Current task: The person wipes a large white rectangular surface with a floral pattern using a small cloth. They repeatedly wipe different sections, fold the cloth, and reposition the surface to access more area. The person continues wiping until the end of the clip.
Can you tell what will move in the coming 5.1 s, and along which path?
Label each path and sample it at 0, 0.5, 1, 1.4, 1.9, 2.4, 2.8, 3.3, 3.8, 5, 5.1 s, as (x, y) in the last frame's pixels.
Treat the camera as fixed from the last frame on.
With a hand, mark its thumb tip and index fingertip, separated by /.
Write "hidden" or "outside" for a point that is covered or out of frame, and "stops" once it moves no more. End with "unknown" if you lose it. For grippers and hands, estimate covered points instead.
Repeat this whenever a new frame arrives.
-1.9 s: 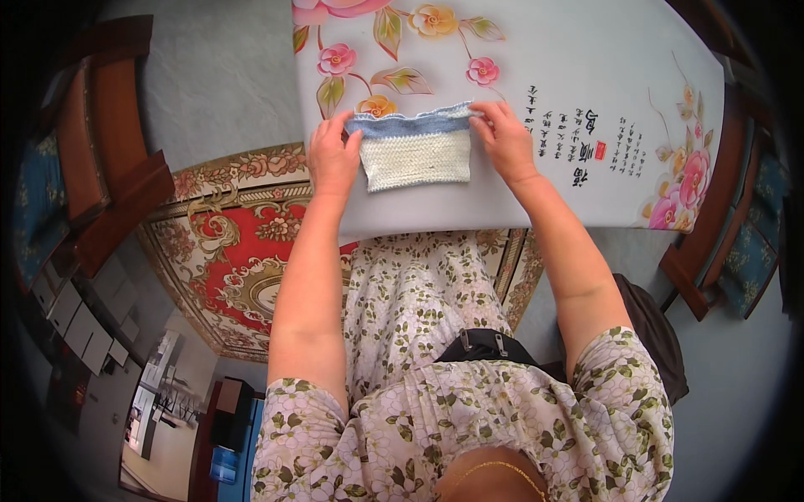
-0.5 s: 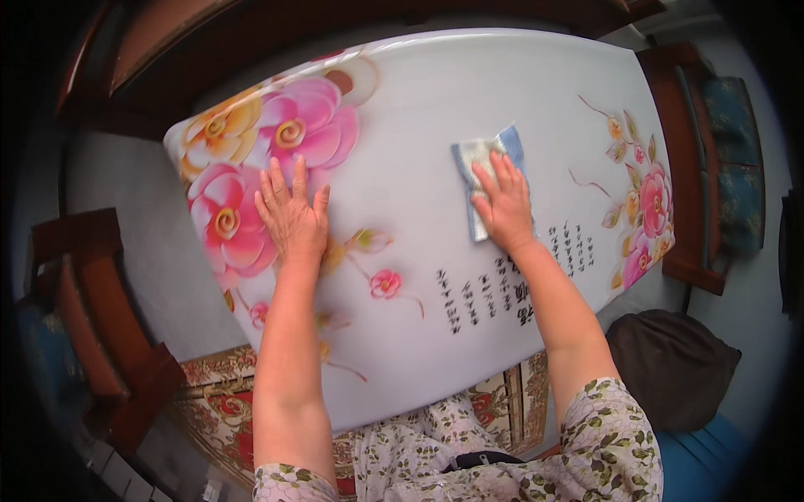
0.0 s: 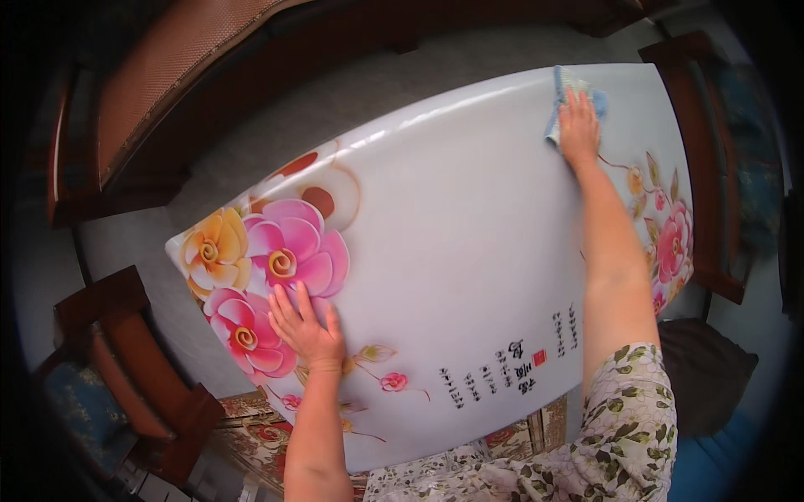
blue and white knitted cloth: (577, 109) (559, 85) (312, 184) (310, 184) (239, 222) (219, 294) (222, 282) (349, 431) (311, 403) (186, 208) (210, 254)
left hand: (327, 304)/(298, 282) (337, 305)/(305, 282) (350, 299)/(317, 276) (320, 371)/(292, 355) (323, 370)/(291, 356) (317, 370)/(289, 362) (363, 413)/(338, 405) (381, 420)/(361, 410) (392, 420)/(370, 410) (385, 428)/(366, 420) (385, 426)/(365, 419)
right hand: (559, 109)/(567, 89) (544, 82)/(545, 73) (255, 192)/(269, 191) (257, 187)/(271, 186) (208, 221)/(219, 213) (227, 310)/(216, 303) (230, 294)/(217, 287) (361, 452)/(358, 450) (327, 425)/(323, 420) (166, 204)/(183, 194) (200, 253)/(203, 240)

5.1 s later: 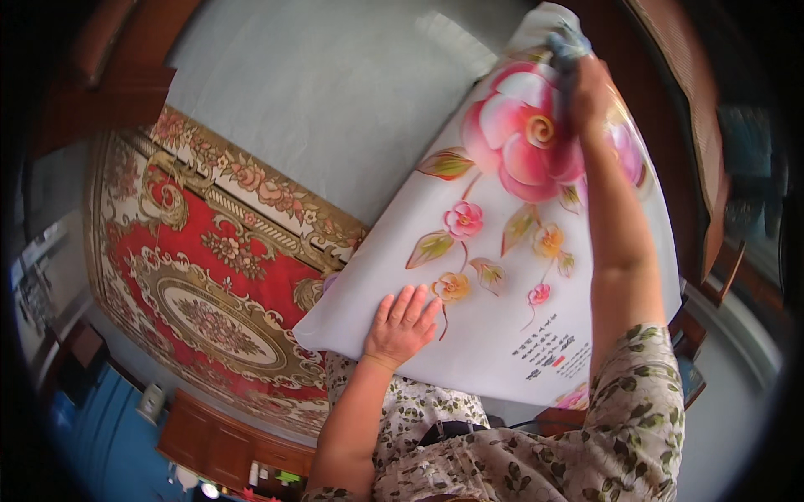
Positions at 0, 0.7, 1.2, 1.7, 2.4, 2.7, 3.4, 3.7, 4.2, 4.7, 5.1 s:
blue and white knitted cloth: (568, 65) (536, 311) (535, 285) (522, 361) (524, 396) (542, 385) (560, 391) (560, 390) (567, 392) (544, 390) (507, 372)
left hand: (433, 322)/(437, 299) (415, 310)/(420, 287) (410, 304)/(416, 279) (408, 290)/(413, 265) (446, 297)/(457, 278) (437, 298)/(451, 280) (444, 300)/(460, 286) (550, 337)/(567, 327) (547, 345)/(566, 333) (547, 341)/(567, 329) (555, 337)/(568, 328)
right hand: (582, 62)/(581, 60) (574, 297)/(566, 284) (557, 301)/(559, 295) (520, 368)/(525, 362) (532, 398)/(530, 395) (547, 383)/(540, 382) (561, 386)/(556, 391) (561, 386)/(557, 391) (573, 386)/(563, 389) (551, 388)/(541, 382) (516, 368)/(504, 365)

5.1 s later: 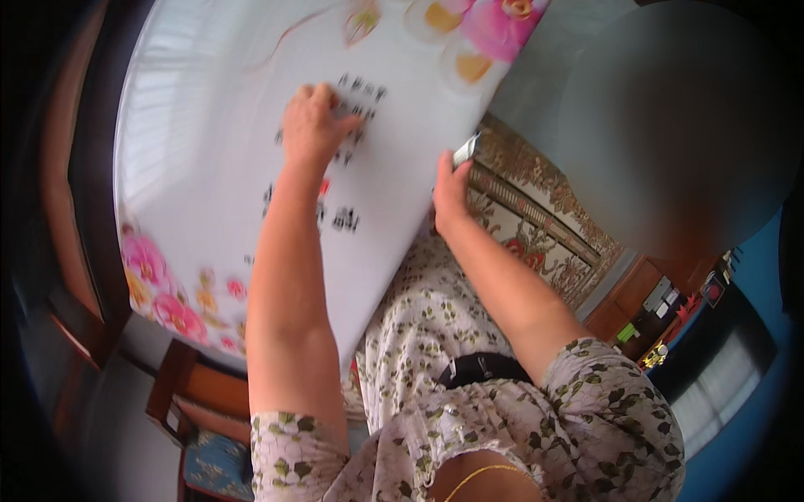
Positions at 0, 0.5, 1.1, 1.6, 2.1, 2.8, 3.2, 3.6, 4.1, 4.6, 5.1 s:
blue and white knitted cloth: (465, 152) (409, 238) (359, 381) (484, 290) (559, 297) (531, 339) (543, 335) (556, 330) (625, 247) (676, 153) (653, 29)
left hand: (347, 123)/(322, 109) (287, 288)/(265, 291) (297, 279)/(273, 275) (324, 360)/(312, 353) (340, 362)/(329, 352) (347, 309)/(332, 293) (383, 297)/(368, 278) (336, 293)/(322, 283) (459, 214)/(438, 204) (468, 171)/(446, 172) (558, 61)/(542, 70)
right hand: (446, 150)/(460, 150) (381, 237)/(404, 229) (328, 376)/(327, 360) (475, 308)/(485, 290) (566, 296)/(561, 294) (534, 344)/(533, 334) (520, 353)/(522, 348) (562, 334)/(556, 333) (574, 301)/(570, 297) (680, 137)/(673, 124) (645, 11)/outside

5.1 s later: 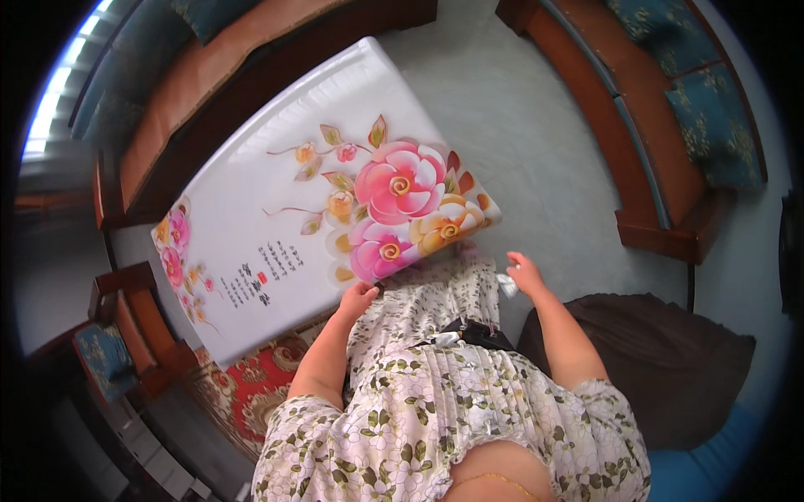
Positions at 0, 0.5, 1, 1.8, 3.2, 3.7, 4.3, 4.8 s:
blue and white knitted cloth: (507, 285) (501, 236) (500, 229) (498, 237) (495, 241) (500, 238) (501, 234) (463, 197)
left hand: (376, 290)/(372, 290) (375, 291)/(394, 287) (391, 280)/(396, 275) (394, 284)/(397, 288) (388, 280)/(398, 283) (392, 275)/(396, 278) (393, 269)/(397, 275) (382, 270)/(389, 274)
right hand: (509, 268)/(508, 253) (495, 224)/(500, 209) (493, 214)/(497, 216) (488, 225)/(499, 205) (486, 232)/(497, 212) (491, 227)/(500, 208) (496, 225)/(502, 203) (455, 188)/(462, 163)

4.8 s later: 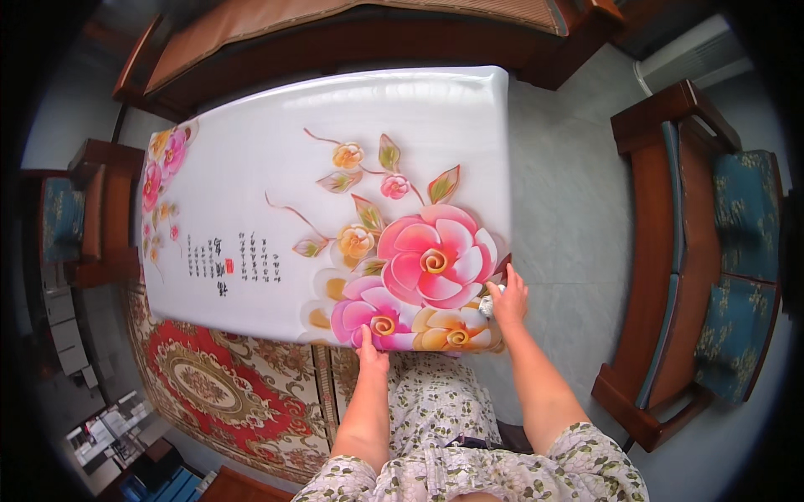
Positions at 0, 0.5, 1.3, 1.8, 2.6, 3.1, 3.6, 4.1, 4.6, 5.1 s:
blue and white knitted cloth: (490, 302) (489, 301) (493, 281) (496, 270) (483, 264) (491, 128) (493, 110) (496, 114) (479, 390) (432, 371)
left hand: (364, 325)/(368, 327) (365, 323)/(368, 331) (349, 323)/(359, 325) (350, 322)/(329, 320) (424, 197)/(408, 171) (431, 203)/(415, 177) (435, 205)/(418, 178) (437, 201)/(420, 174) (433, 189)/(416, 167) (432, 183)/(411, 161)
right hand: (488, 288)/(511, 266) (486, 281)/(509, 261) (498, 262)/(499, 268) (509, 252)/(518, 243) (493, 243)/(498, 236) (487, 107)/(488, 94) (477, 80)/(481, 84) (500, 86)/(507, 76) (460, 364)/(452, 365) (439, 352)/(432, 347)

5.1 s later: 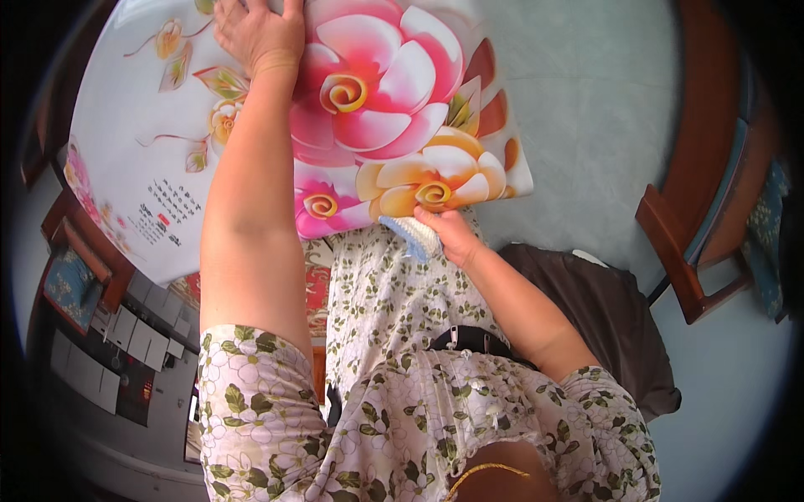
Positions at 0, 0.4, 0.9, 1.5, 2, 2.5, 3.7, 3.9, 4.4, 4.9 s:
blue and white knitted cloth: (413, 236) (418, 240) (531, 228) (514, 161) (516, 158) (513, 155) (522, 148) (521, 150) (514, 153) (513, 157)
white floral table cover: (157, 132) (149, 129) (127, 143) (124, 170) (123, 173) (134, 148) (140, 170) (147, 140) (153, 122) (157, 121)
left hand: outside outside outside (395, 199)/(354, 150) (403, 194)/(360, 146) (401, 193)/(361, 147) (306, 225)/(307, 220) (305, 223)/(323, 200) (314, 209)/(322, 200) (310, 204)/(323, 197)
right hand: (416, 209)/(408, 198) (414, 214)/(416, 193) (523, 205)/(529, 196) (507, 121)/(502, 119) (512, 117)/(511, 115) (508, 118)/(514, 119) (516, 112)/(522, 115) (514, 115)/(518, 118) stops

